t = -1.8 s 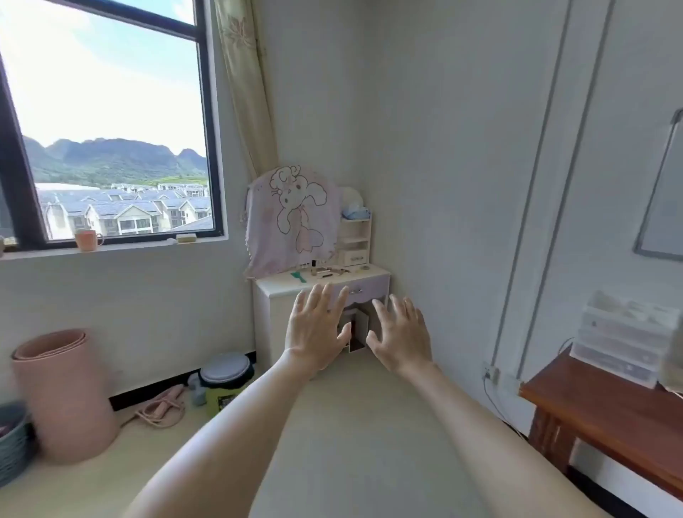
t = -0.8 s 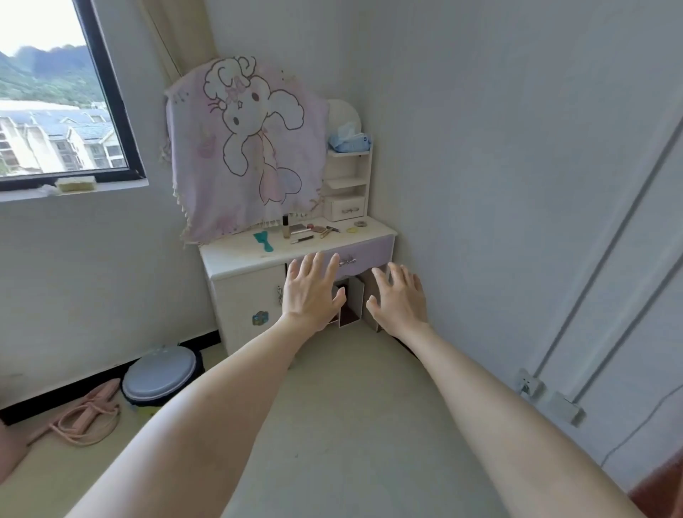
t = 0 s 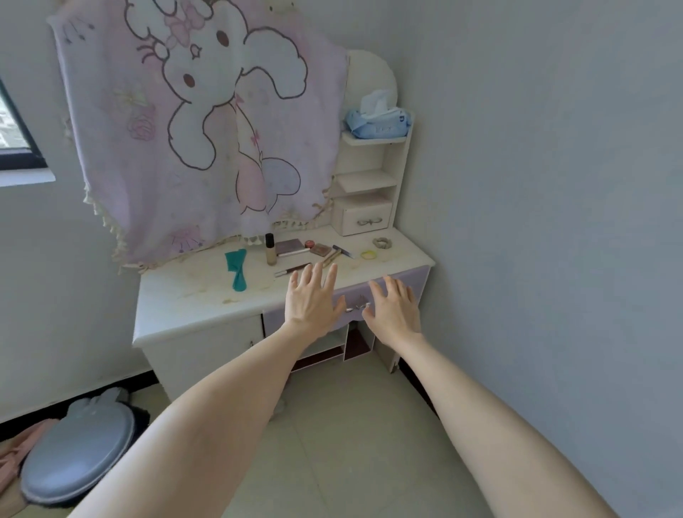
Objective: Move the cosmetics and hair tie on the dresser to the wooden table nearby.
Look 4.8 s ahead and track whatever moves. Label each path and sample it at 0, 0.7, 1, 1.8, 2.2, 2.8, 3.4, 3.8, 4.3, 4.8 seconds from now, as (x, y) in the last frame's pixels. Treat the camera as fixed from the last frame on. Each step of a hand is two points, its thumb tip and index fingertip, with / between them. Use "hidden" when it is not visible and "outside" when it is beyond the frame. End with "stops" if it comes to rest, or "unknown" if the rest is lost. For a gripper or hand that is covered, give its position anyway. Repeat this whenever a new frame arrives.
small clear eyeshadow palette: (320, 250) (320, 250) (320, 250) (327, 252) (327, 259) (331, 235) (386, 229) (469, 281) (635, 484) outside
gold cosmetic tube: (331, 257) (331, 257) (331, 257) (338, 255) (335, 248) (341, 231) (398, 238) (481, 298) outside outside
blue cosmetic pen: (341, 251) (341, 251) (341, 251) (344, 243) hidden hidden hidden (489, 304) outside outside
left hand: (344, 294)/(332, 259) (324, 256)/(312, 243) (319, 256)/(315, 240) (326, 249)/(322, 253) (324, 270)/(319, 258) (334, 246)/(326, 234) (386, 232)/(387, 222) (467, 286)/(480, 274) (624, 492)/(669, 482) outside
right hand: (367, 302)/(373, 276) (347, 258)/(344, 247) (340, 265)/(333, 257) (341, 260)/(341, 249) (343, 267)/(342, 257) (346, 236)/(346, 232) (401, 248)/(407, 245) (480, 314)/(483, 314) outside unknown

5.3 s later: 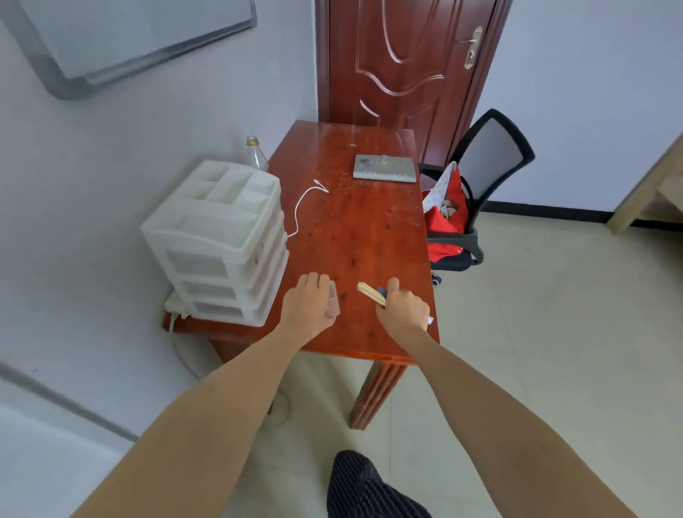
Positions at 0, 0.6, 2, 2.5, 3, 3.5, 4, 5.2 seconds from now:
small clear eyeshadow palette: (332, 300) (327, 277) (323, 266) (321, 263) (323, 262) (331, 264) (331, 264) hidden
gold cosmetic tube: (371, 294) (346, 278) (341, 267) (338, 272) (338, 275) (338, 275) (338, 275) hidden
blue cosmetic pen: (383, 292) (352, 274) (345, 263) (344, 269) (344, 276) (344, 276) (344, 276) hidden
left hand: (336, 310)/(326, 281) (333, 286)/(325, 258) (322, 276)/(328, 254) (322, 278)/(326, 254) (326, 281)/(330, 258) (335, 250)/(335, 224) (307, 228)/(284, 194) unknown
right hand: (382, 292)/(393, 293) (345, 276)/(357, 269) (346, 270)/(354, 255) (342, 277)/(351, 274) (341, 285)/(350, 284) (354, 251)/(358, 230) (328, 214)/(317, 190) unknown

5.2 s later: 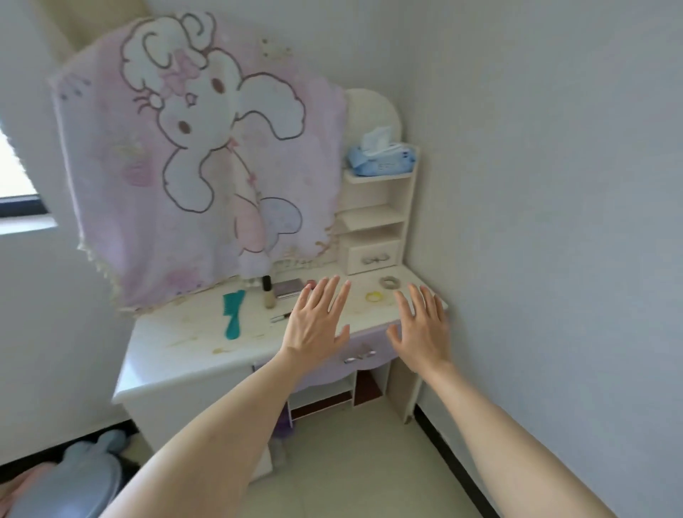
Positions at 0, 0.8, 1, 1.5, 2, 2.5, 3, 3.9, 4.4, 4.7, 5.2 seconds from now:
white cosmetic pen: hidden (296, 298) (296, 298) (296, 298) (297, 298) (295, 299) (307, 301) (336, 269) (395, 255) (471, 301) outside
brown cosmetic pencil with silver cap: (281, 317) (281, 317) (281, 317) (281, 317) (281, 317) (282, 317) (311, 307) (339, 272) (396, 257) (470, 303) outside
yellow hair tie: (375, 297) (375, 297) (375, 297) (375, 297) (372, 298) (369, 298) (371, 302) (366, 280) (404, 277) (472, 326) outside
gray scrunchie: (390, 282) (390, 282) (390, 282) (390, 282) (390, 282) (390, 282) (388, 283) (366, 276) hidden hidden hidden
left hand: (346, 327)/(341, 288) (303, 329)/(294, 306) (298, 308)/(294, 289) (295, 322)/(297, 303) (290, 314)/(296, 297) (296, 323)/(304, 305) (292, 319)/(298, 308) (333, 271)/(330, 264) (386, 258)/(388, 253) (456, 302)/(464, 295) outside
right hand: (394, 333)/(399, 298) (339, 316)/(337, 300) (338, 314)/(338, 303) (335, 296)/(335, 298) (368, 303)/(365, 292) (376, 305)/(373, 292) (384, 312)/(377, 299) (368, 274)/(369, 271) (411, 272)/(417, 273) (469, 347)/(478, 338) outside

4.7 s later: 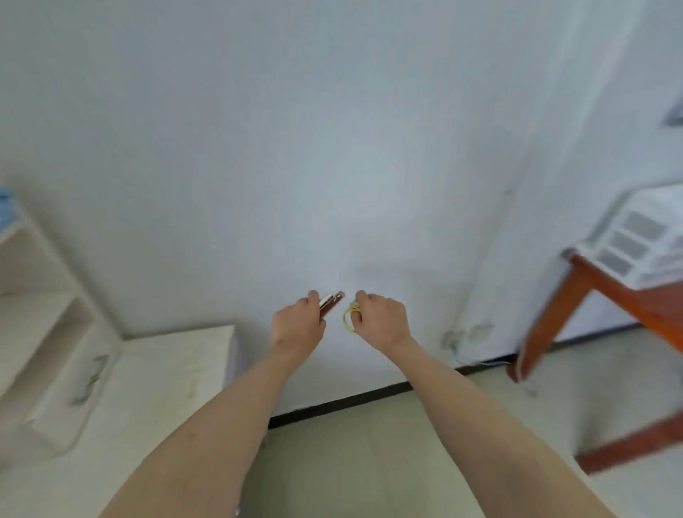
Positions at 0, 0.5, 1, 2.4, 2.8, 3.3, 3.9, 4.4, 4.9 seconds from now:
white cosmetic pen: (326, 300) (625, 324) outside outside outside outside outside outside outside
brown cosmetic pencil with silver cap: (332, 302) (636, 334) outside hidden outside outside outside outside outside
yellow hair tie: (351, 317) (662, 358) outside outside outside outside outside outside outside
left hand: (317, 314)/(311, 301) (610, 334)/(602, 321) outside outside outside outside outside outside outside
right hand: (364, 334)/(368, 321) (676, 357)/outside outside outside outside outside outside outside outside

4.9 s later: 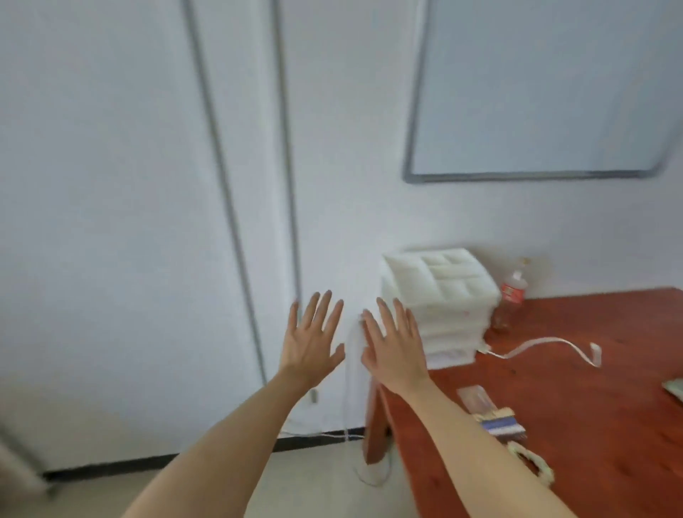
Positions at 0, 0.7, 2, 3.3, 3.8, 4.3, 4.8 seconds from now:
foundation bottle with black cap: hidden hidden outside outside outside (310, 389) (493, 444)
left hand: (342, 349)/(335, 307) outside outside outside (83, 417)/(53, 422) (355, 414)/(344, 410) (510, 480)/(499, 474)
right hand: (367, 355)/(369, 316) outside outside outside (136, 429)/(121, 436) (398, 473)/(402, 485) (511, 517)/outside

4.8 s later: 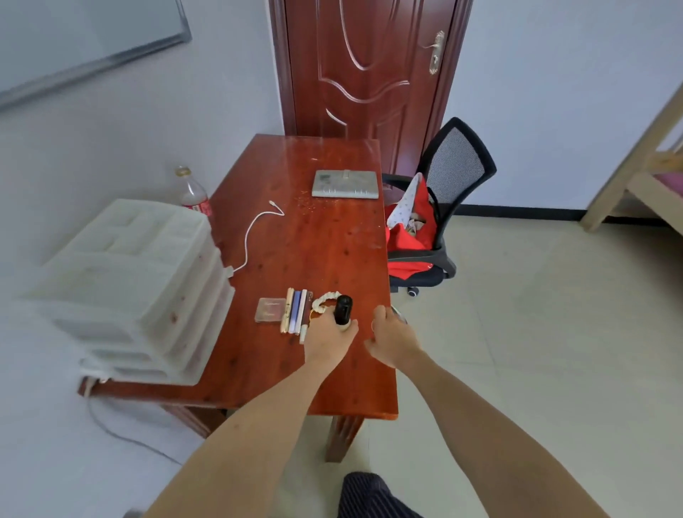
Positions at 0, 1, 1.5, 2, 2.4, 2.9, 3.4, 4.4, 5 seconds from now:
foundation bottle with black cap: (343, 314) (350, 284) (343, 291) (345, 291) (345, 291) (345, 291) hidden hidden hidden
left hand: (354, 320)/(347, 325) (357, 304)/(351, 297) (349, 309)/(337, 303) (340, 314)/(327, 305) (334, 306)/(321, 283) (144, 439)/(61, 432) unknown
right hand: (368, 335)/(374, 321) (366, 314)/(365, 304) (354, 318)/(353, 308) (359, 325)/(358, 303) (355, 292)/(351, 269) (190, 362)/(143, 337) unknown

